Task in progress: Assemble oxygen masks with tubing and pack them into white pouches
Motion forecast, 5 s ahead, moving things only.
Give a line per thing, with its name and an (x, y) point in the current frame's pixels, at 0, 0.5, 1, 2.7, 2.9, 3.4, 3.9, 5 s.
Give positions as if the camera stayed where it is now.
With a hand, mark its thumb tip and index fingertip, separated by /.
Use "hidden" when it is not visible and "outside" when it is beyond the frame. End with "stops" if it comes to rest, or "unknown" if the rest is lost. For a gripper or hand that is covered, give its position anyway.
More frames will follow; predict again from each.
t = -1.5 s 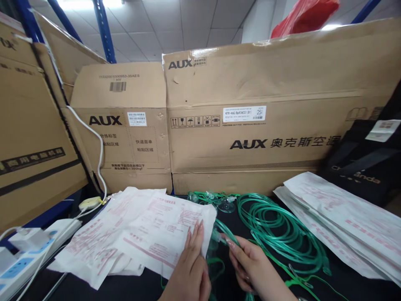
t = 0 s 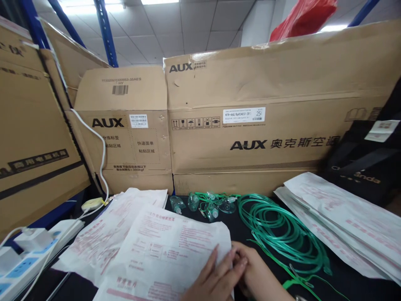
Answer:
white pouch with red print: (166, 261) (175, 243) (178, 246) (209, 232) (199, 228) (204, 230) (199, 228) (203, 222)
oxygen mask with coiled green tubing: (236, 265) (234, 260) (254, 289) (257, 289) (228, 282) (228, 292) (216, 293) (221, 281)
left hand: (218, 276)/(239, 263) (209, 272)/(224, 247) (224, 285)/(233, 267) (184, 234)/(197, 228) (183, 226)/(186, 220) (182, 226)/(185, 218) (179, 229)/(160, 207) (210, 270)/(220, 249)
right hand: (225, 254)/(222, 260) (223, 248)/(224, 257) (229, 236)/(226, 245) (239, 233)/(228, 225) (228, 250)/(215, 229) (226, 257)/(217, 250) (221, 246)/(212, 242) (228, 242)/(221, 249)

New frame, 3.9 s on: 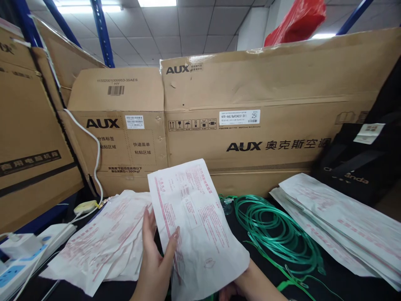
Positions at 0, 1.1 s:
oxygen mask with coiled green tubing: (212, 297) (218, 284)
left hand: (174, 232)/(155, 209) (206, 273)/(216, 251)
right hand: (217, 248)/(209, 244) (225, 243)/(217, 251)

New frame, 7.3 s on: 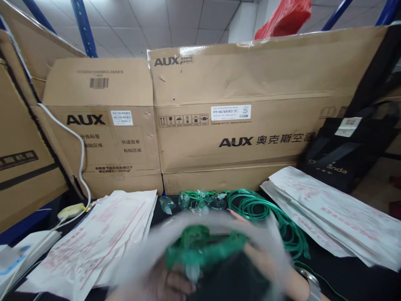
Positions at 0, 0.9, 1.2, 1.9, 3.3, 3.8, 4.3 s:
white pouch with red print: (200, 255) (197, 257) (195, 260) (200, 272) outside (343, 205) (341, 202)
oxygen mask with coiled green tubing: (202, 249) (198, 272) (197, 272) (198, 290) (369, 184) hidden hidden
right hand: (229, 238)/(222, 237) (218, 256)/(211, 266) (217, 259)/(205, 253) (223, 232)/(210, 238) (381, 188)/(383, 168) (313, 195)/(302, 179) (306, 193)/(295, 180)

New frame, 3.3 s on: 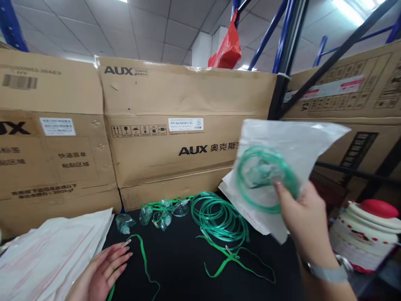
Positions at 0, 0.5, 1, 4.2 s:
white pouch with red print: (279, 171) (263, 193) (262, 191) (261, 194)
left hand: (108, 251)/(114, 247) (117, 252)/(119, 247) (121, 257)/(124, 252) (86, 288)/(77, 264)
right hand: (270, 179)/(272, 166) (248, 189)/(242, 177) (245, 188)/(238, 178) (194, 206)/(192, 196)

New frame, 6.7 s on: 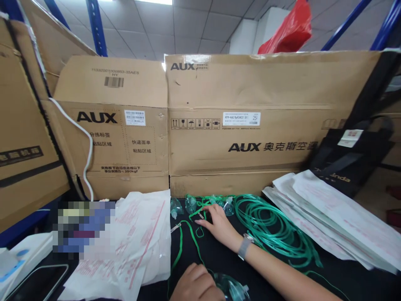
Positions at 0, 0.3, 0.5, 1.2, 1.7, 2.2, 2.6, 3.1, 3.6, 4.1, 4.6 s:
clear green oxygen mask: (231, 288) (236, 291) (220, 271) (214, 259) (209, 259) (198, 250) (199, 249) (204, 252) (206, 252) (206, 259) (210, 267)
small metal nose clip: (202, 216) (203, 219) (208, 223) (226, 208) (234, 206) (224, 240) (219, 256) (218, 258) (219, 259) (220, 274) (223, 276)
left hand: outside outside (225, 280)/(213, 280) (217, 273)/(209, 271) (221, 277)/(211, 270) (215, 261)/(205, 258) (203, 244)/(204, 253) (209, 250)/(212, 255) (211, 254)/(213, 257) (217, 269)/(213, 260) (218, 274)/(218, 267)
right hand: (201, 219)/(203, 214) (206, 217)/(207, 219) (213, 221)/(214, 224) (215, 225)/(215, 230) (235, 204)/(233, 209) (226, 243)/(218, 236) (218, 251)/(221, 258) (219, 251)/(224, 250) (218, 253)/(227, 251) (222, 245)/(217, 249) (225, 261)/(215, 261)

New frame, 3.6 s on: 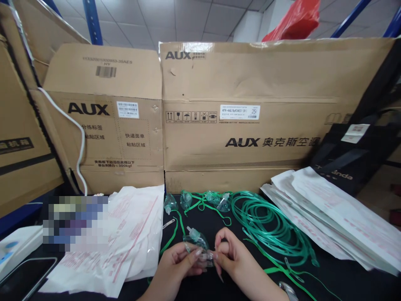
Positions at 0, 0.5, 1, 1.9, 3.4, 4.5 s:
clear green oxygen mask: (197, 247) (198, 254) (202, 261) (202, 248) stops
small metal nose clip: (209, 254) (209, 269) (211, 272) hidden hidden hidden
left hand: (201, 249)/(204, 252) (206, 264)/(203, 255) (206, 270)/(207, 262) (201, 253)/(195, 264) (206, 255)/(198, 263) (209, 256)/(200, 267)
right hand: (208, 249)/(218, 247) (213, 241)/(209, 244) (214, 257)/(205, 256) (220, 245)/(223, 243) (219, 246)/(219, 241) (216, 245)/(220, 234)

